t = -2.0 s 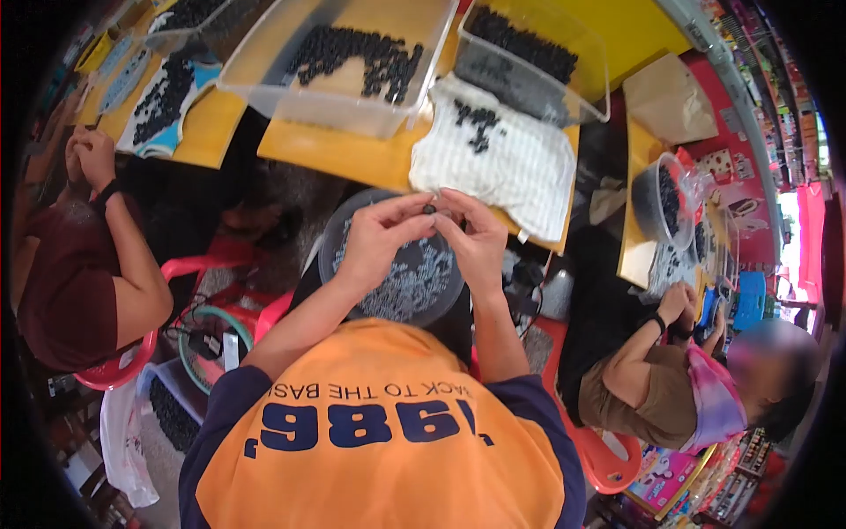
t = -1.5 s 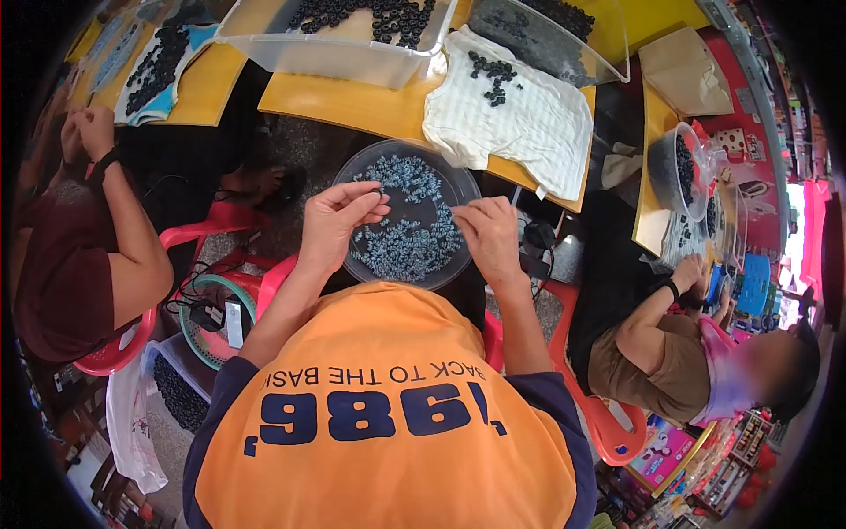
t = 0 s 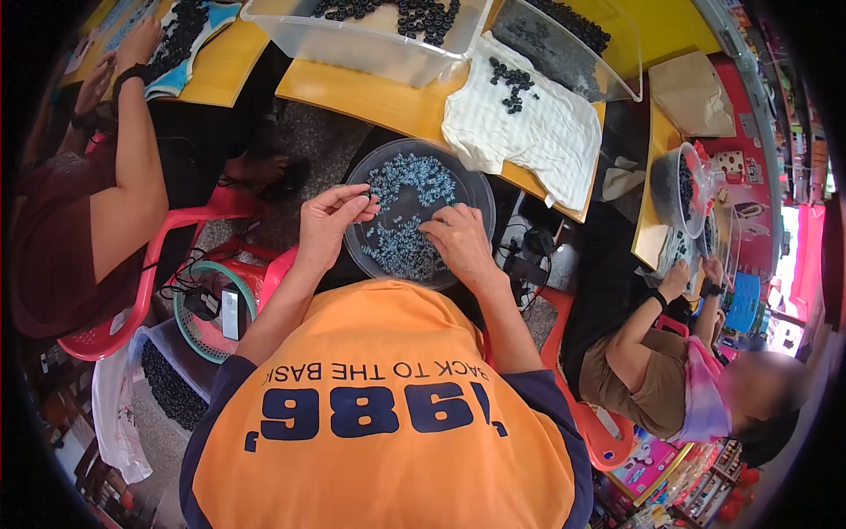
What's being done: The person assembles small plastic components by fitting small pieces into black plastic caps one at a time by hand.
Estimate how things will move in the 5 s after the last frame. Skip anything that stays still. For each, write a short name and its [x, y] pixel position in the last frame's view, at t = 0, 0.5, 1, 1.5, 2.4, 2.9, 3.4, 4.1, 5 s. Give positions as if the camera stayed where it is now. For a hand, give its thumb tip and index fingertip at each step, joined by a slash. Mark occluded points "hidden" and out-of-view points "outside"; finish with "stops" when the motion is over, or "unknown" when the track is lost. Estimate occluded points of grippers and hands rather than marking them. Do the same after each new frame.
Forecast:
black plastic cap: [370, 197] [424, 208] [434, 202] [428, 192] [433, 179] [424, 189] [421, 200] [420, 203] hidden
small black plastic insert: hidden hidden hidden hidden [459, 172] [430, 191] hidden hidden hidden
left hand: [361, 199]/[367, 186] [410, 205]/[422, 196] [422, 203]/[430, 193] [416, 191]/[424, 183] [421, 183]/[432, 169] [410, 190]/[420, 177] [408, 197]/[420, 182] [413, 204]/[425, 173] [412, 30]/[419, 12]
right hand: [432, 236]/[428, 229] [447, 218]/[450, 202] [446, 215]/[450, 203] [467, 191]/[465, 177] [467, 180]/[462, 163] [438, 204]/[441, 186] [424, 216]/[429, 194] [418, 215]/[415, 193] [536, 80]/[535, 74]

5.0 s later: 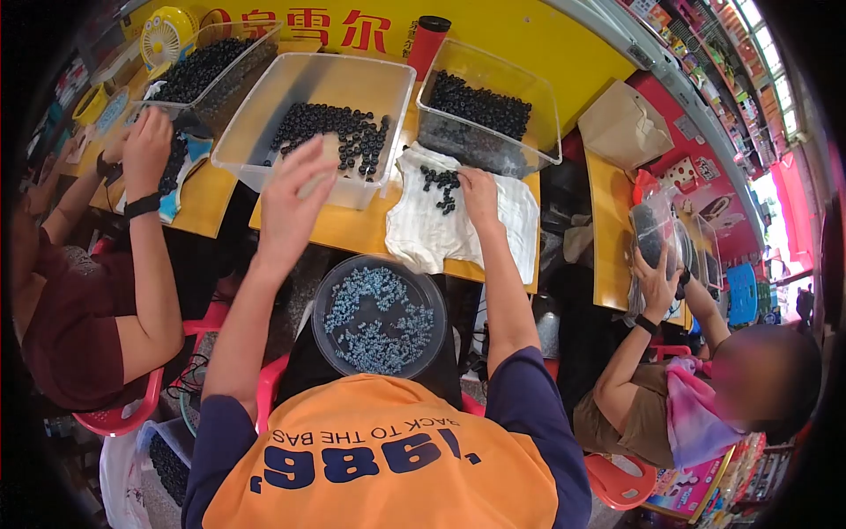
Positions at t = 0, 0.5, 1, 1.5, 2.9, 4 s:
black plastic cap: hidden [462, 197] [408, 282] [397, 291] [329, 278] [345, 310]
left hand: [328, 179]/[331, 161] [365, 268]/[370, 258] [399, 293]/[404, 273] [389, 302]/[390, 289] [323, 284]/[324, 272] [336, 312]/[340, 304]
right hand: [461, 177]/[460, 171] [466, 202]/[465, 197] [418, 274]/[404, 269] [405, 294]/[400, 286] [443, 228]/[446, 226] [406, 297]/[402, 297]

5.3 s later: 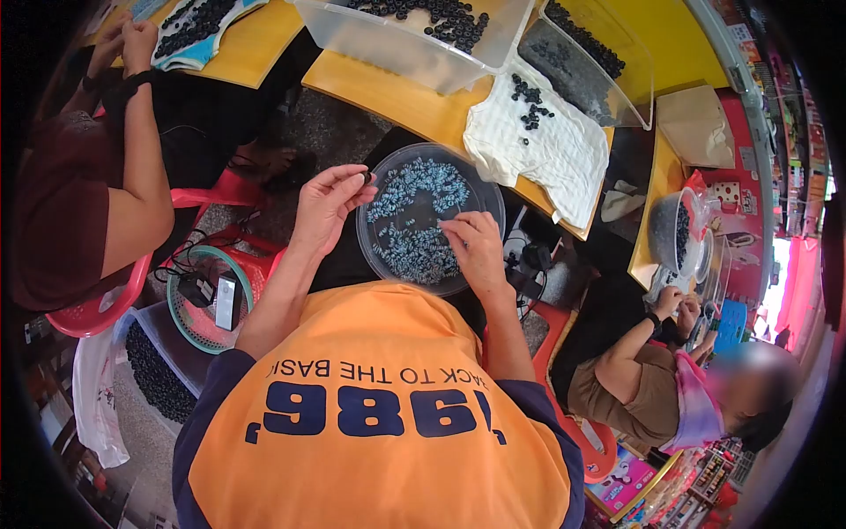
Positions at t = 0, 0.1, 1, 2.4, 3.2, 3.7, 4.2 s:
black plastic cap: [366, 177] [366, 177] [373, 180] [442, 210] [443, 174] [450, 184] [448, 192]
small black plastic insert: [525, 140] [525, 140] [525, 140] [525, 140] [534, 141] [464, 186] hidden
left hand: [355, 178]/[361, 168] [357, 179]/[363, 169] [362, 181]/[369, 171] [430, 212]/[436, 202] [429, 171]/[437, 163] [436, 180]/[443, 174] [436, 191]/[442, 178]
right hand: [450, 234]/[446, 226] [442, 236]/[437, 227] [417, 236]/[416, 230] [454, 228]/[457, 209] [535, 144]/[535, 135] [469, 197]/[472, 179] [454, 205]/[458, 190]

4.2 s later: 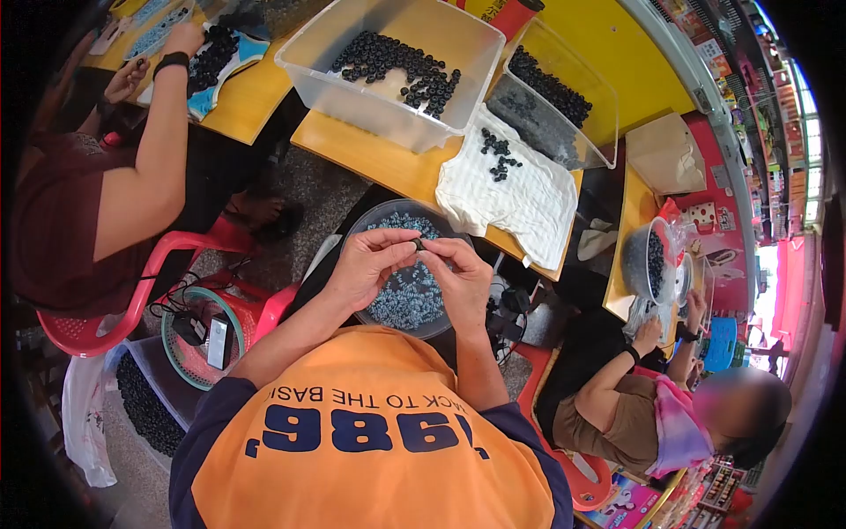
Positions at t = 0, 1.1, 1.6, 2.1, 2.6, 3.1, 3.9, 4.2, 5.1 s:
black plastic cap: hidden hidden hidden [495, 184] [402, 237] [331, 227] [383, 265] [388, 267] [410, 260]
left hand: [407, 244]/[413, 232] [447, 80]/[456, 65] [410, 210]/[416, 200] [431, 223]/[438, 217] [390, 237]/[398, 223] [318, 228]/[328, 215] [372, 266]/[381, 258] [379, 269]/[387, 259] [401, 259]/[409, 250]
right hand: [424, 257]/[427, 243] [517, 157]/[520, 148] [497, 155]/[499, 149] [501, 188]/[503, 169] [448, 247]/[450, 234] [396, 286]/[392, 280] [394, 276]/[395, 268] [400, 280]/[403, 270] [525, 165]/[527, 160]

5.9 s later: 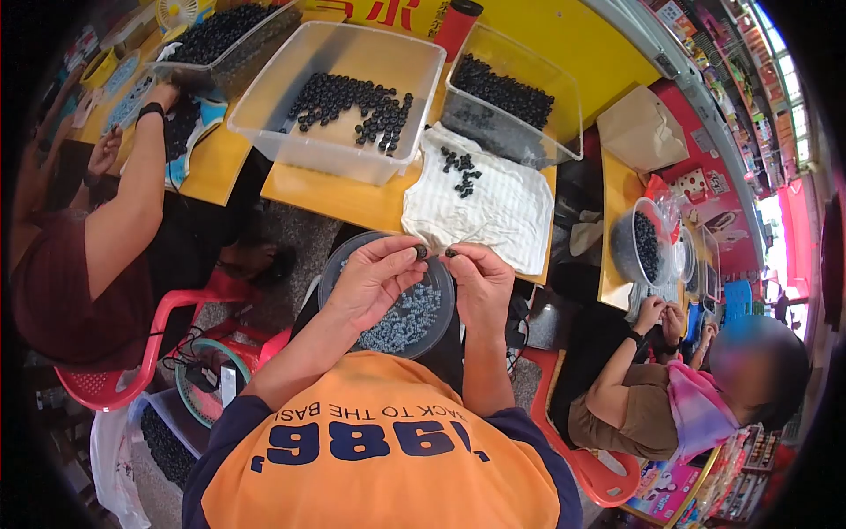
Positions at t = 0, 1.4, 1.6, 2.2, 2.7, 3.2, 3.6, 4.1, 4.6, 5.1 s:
black plastic cap: [420, 251] [406, 285] hidden hidden hidden hidden hidden hidden hidden hidden
black plastic cap: hidden hidden hidden hidden [406, 251] [355, 273] [316, 277] [315, 284] [313, 283] [348, 293]
left hand: [406, 253]/[415, 240] [399, 287]/[404, 267] [393, 251]/[400, 231] [353, 188]/[358, 174] [395, 254]/[400, 240] [346, 279]/[353, 262] [309, 283]/[314, 265] [306, 287]/[310, 275] [305, 288]/[308, 275] [339, 298]/[344, 285]
right hand: [456, 259]/[454, 247] [402, 296]/[404, 275] [430, 262]/[424, 245] [456, 168]/[452, 156] [408, 261]/[409, 243] [412, 274]/[411, 260] [370, 290]/[361, 280] [383, 295]/[379, 286] [359, 293]/[354, 285] [367, 304]/[368, 295]

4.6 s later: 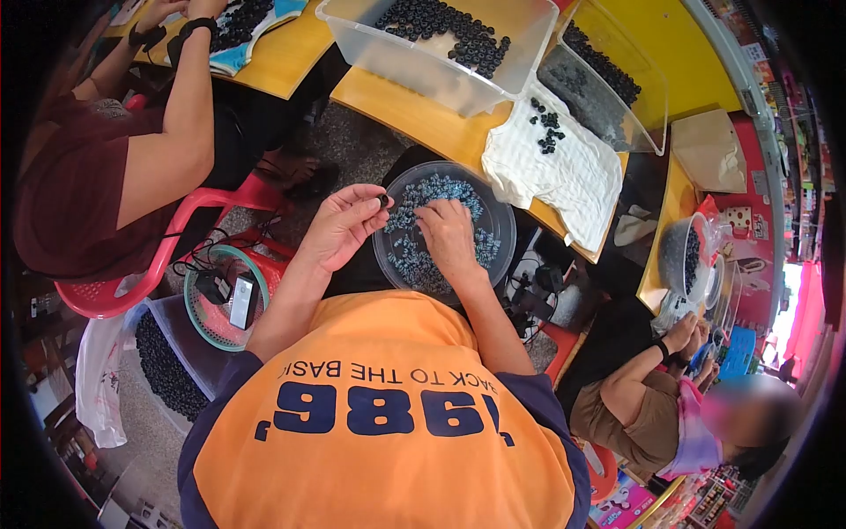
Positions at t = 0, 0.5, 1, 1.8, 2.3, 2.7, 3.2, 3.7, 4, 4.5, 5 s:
black plastic cap: [383, 200] [422, 218] [431, 226] [438, 240] [439, 239] [441, 226] [492, 209] [486, 216] [487, 218] [480, 224] [479, 233]
small black plastic insert: hidden hidden hidden hidden [553, 146] [561, 163] [521, 214] [497, 220] [493, 220] hidden hidden
left hand: [373, 202]/[379, 190] [411, 221]/[419, 209] [422, 229]/[430, 216] [431, 237]/[441, 230] [429, 233]/[439, 226] [431, 222]/[441, 214] [478, 206]/[487, 196] [472, 215]/[480, 201] [473, 218]/[480, 202] [466, 222]/[477, 210] [467, 233]/[471, 215]
right hand: [422, 223]/[419, 212] [443, 235]/[446, 225] [442, 242]/[446, 232] [444, 245]/[440, 221] [559, 153]/[558, 146] [558, 173]/[560, 165] [520, 224]/[527, 208] [502, 229]/[504, 213] [496, 233]/[499, 215] [486, 234]/[491, 224] [479, 245]/[486, 218]

